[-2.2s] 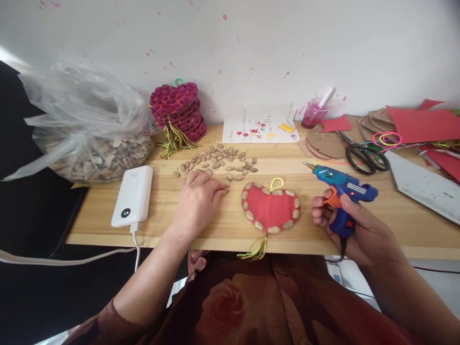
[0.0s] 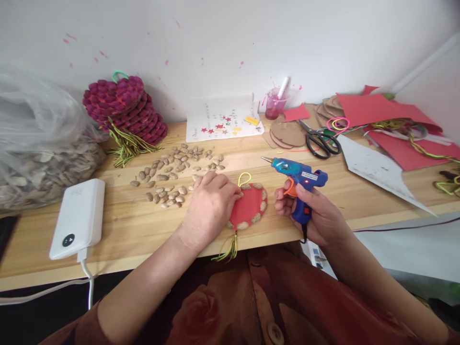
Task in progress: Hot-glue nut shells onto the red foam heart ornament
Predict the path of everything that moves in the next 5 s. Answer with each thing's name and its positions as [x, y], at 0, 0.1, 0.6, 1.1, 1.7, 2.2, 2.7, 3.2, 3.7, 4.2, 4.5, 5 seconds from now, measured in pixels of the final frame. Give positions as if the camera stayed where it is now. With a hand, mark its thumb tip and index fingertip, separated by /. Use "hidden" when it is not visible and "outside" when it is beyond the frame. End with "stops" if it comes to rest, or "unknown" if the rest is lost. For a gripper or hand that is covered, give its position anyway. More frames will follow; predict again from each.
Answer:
tan nut shell: [240, 195] [240, 195] [240, 195] [238, 195] [238, 195] [238, 195] [238, 195] [238, 195] [238, 195] [238, 195] [239, 194] [228, 194]
left hand: [239, 192]/[238, 195] [239, 192]/[238, 196] [237, 192]/[237, 198] [217, 187]/[217, 189] [198, 191]/[198, 195] [198, 195]/[197, 204] [199, 195]/[204, 189] [202, 196]/[204, 196] [198, 194]/[199, 198] [234, 193]/[237, 193] [237, 193]/[237, 196] [221, 190]/[225, 195]

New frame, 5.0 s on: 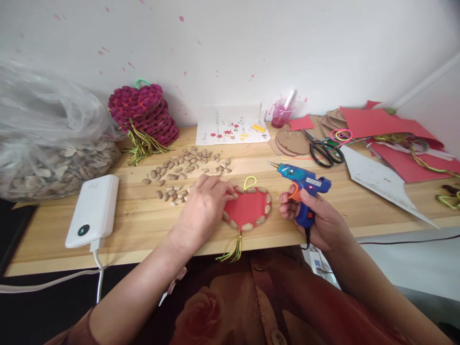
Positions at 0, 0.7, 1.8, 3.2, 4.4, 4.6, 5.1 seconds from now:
tan nut shell: [234, 196] [196, 203] stops
left hand: [229, 192]/[232, 196] [185, 198]/[189, 198] [172, 192]/[177, 195] [190, 188]/[195, 191] [238, 198]/[240, 198] [230, 194]/[235, 195] [181, 189]/[175, 196]

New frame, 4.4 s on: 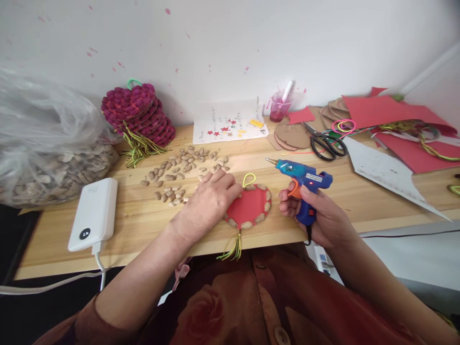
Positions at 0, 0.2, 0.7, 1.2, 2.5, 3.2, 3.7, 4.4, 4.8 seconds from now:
tan nut shell: hidden hidden hidden hidden hidden hidden hidden [203, 173] [215, 177]
left hand: [236, 196]/[238, 196] [228, 193]/[233, 193] [177, 189]/[173, 196] [158, 191]/[166, 190] [167, 191]/[171, 190] [200, 177]/[202, 177] [198, 176]/[196, 178] [199, 177]/[198, 177] [212, 180]/[212, 179]

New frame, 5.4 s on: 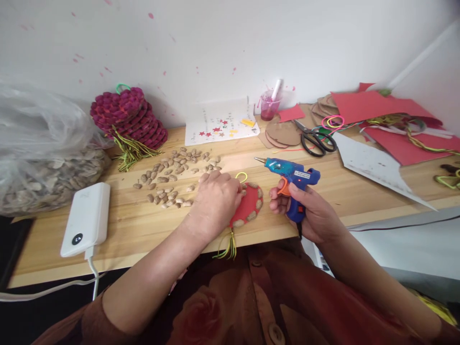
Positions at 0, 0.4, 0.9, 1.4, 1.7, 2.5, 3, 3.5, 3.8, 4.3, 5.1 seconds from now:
blue hot glue gun: [293, 174] [294, 174] [294, 174] [294, 174] [294, 174] [294, 174] [294, 174] [294, 174] [295, 175] [297, 178] [308, 186]
left hand: [239, 193]/[237, 195] [223, 182]/[223, 185] [236, 194]/[237, 196] [237, 192]/[235, 195] [234, 191]/[234, 191] [231, 190]/[232, 192] [234, 187]/[232, 191] [238, 193]/[237, 195] [237, 193]/[236, 194] [235, 191]/[233, 196] [231, 191]/[235, 194]
right hand: [288, 185]/[281, 188] [289, 186]/[282, 189] [287, 186]/[281, 188] [289, 185]/[282, 188] [287, 185]/[282, 188] [289, 186]/[281, 188] [288, 186]/[281, 188] [287, 186]/[281, 188] [288, 187]/[282, 189] [289, 188]/[283, 189] [299, 196]/[287, 196]

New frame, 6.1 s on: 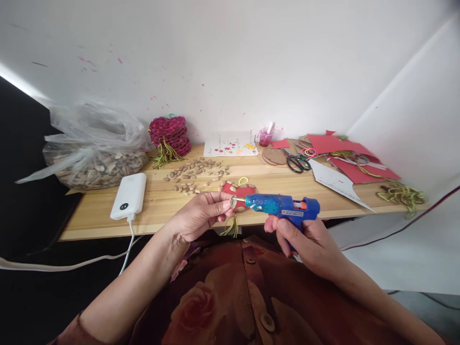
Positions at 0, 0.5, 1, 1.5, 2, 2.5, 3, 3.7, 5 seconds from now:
right hand: [277, 218]/[273, 236] [276, 219]/[274, 237] [276, 217]/[273, 234] [276, 216]/[273, 232] [274, 216]/[270, 231] [274, 219]/[275, 239] [274, 219]/[275, 238] [274, 218]/[277, 238] [272, 226]/[274, 241]

